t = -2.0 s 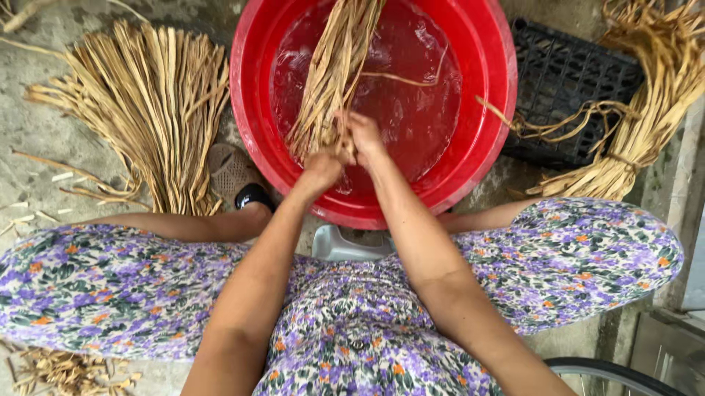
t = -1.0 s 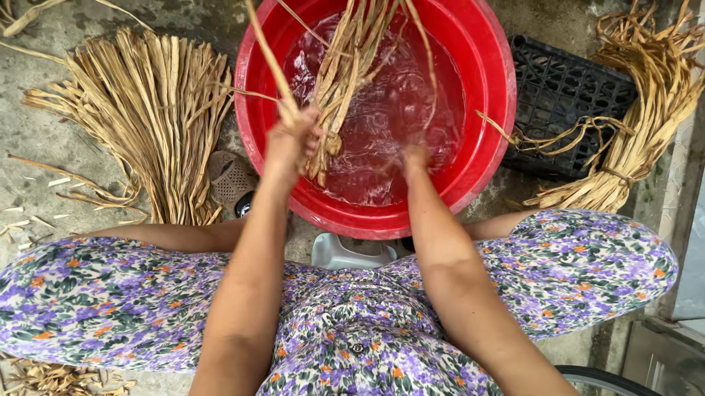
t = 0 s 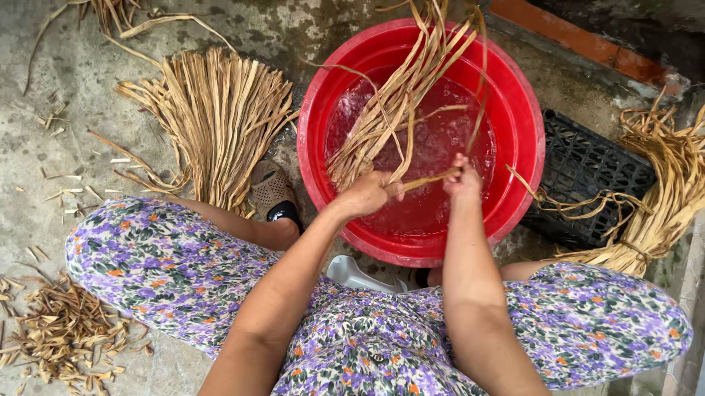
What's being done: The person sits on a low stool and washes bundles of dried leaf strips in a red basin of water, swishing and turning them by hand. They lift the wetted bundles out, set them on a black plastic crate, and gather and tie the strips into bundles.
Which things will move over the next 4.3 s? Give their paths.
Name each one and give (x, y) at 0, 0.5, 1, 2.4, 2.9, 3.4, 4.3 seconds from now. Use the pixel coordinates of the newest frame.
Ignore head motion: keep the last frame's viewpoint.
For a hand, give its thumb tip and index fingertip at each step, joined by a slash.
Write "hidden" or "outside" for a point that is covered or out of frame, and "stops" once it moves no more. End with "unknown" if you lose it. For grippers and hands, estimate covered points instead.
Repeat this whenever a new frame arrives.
bunch of dried leaf strips: (408, 148) (387, 162) (215, 74) (381, 140) (352, 136) (356, 141) (363, 134)
left hand: (404, 185)/(398, 200) (384, 187)/(380, 206) (257, 87)/(266, 66) (380, 172)/(378, 188) (352, 165)/(361, 168) (367, 171)/(371, 182) (369, 164)/(377, 160)
right hand: (468, 150)/(456, 146) (422, 157)/(407, 155) (495, 47)/(484, 47) (392, 149)/(379, 150) (500, 145)/(466, 144) (438, 136)/(420, 142) (422, 176)/(423, 170)

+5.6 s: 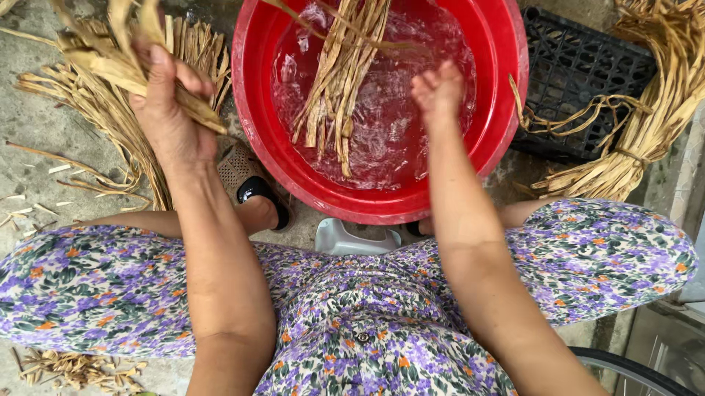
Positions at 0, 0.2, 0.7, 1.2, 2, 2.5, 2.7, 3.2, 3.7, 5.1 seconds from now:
bunch of dried leaf strips: (123, 64) (128, 67) (234, 58) (344, 92) (352, 108) (237, 65) (163, 56) (239, 62) (341, 84) (287, 69)
left hand: (156, 48)/(160, 37) (168, 54)/(170, 45) (267, 63)/(268, 54) (351, 120)/(337, 122) (349, 144)/(357, 143) (258, 77)/(273, 89) (199, 54)/(218, 52) (272, 78)/(282, 79) (343, 129)/(340, 112) (329, 98)/(332, 96)
right hand: (446, 61)/(446, 60) (346, 97)/(345, 101) (399, 106)/(395, 109) (368, 98)/(365, 100) (393, 82)/(380, 87) (476, 9)/(451, 16) (442, 55)/(455, 69) (393, 118)/(391, 114) (342, 117)/(332, 126) (399, 102)/(388, 107)

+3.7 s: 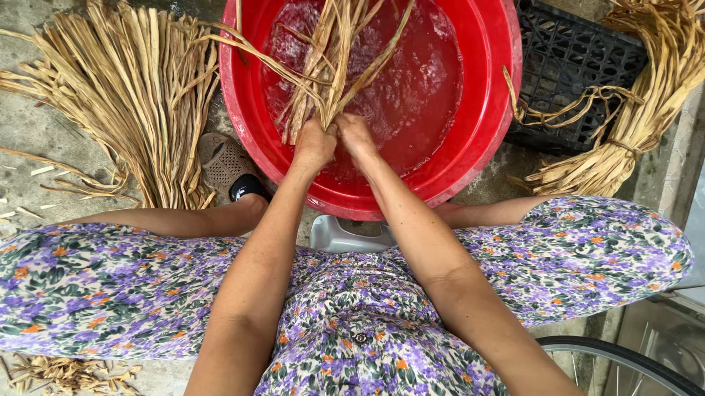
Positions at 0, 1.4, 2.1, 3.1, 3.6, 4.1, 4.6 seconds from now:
bunch of dried leaf strips: (333, 79) (278, 64) (335, 87) (142, 43) (266, 66) (315, 72) (306, 72)
left hand: (336, 124)/(332, 107) (321, 93)/(325, 91) (351, 141)/(346, 147) (188, 40)/(206, 38) (303, 87)/(304, 96) (336, 115)/(336, 111) (321, 110)/(321, 120)
right hand: (334, 112)/(325, 122) (391, 97)/(381, 102) (450, 75)/(432, 77) outside (379, 105)/(373, 102) (364, 63)/(374, 40) (416, 59)/(401, 50)

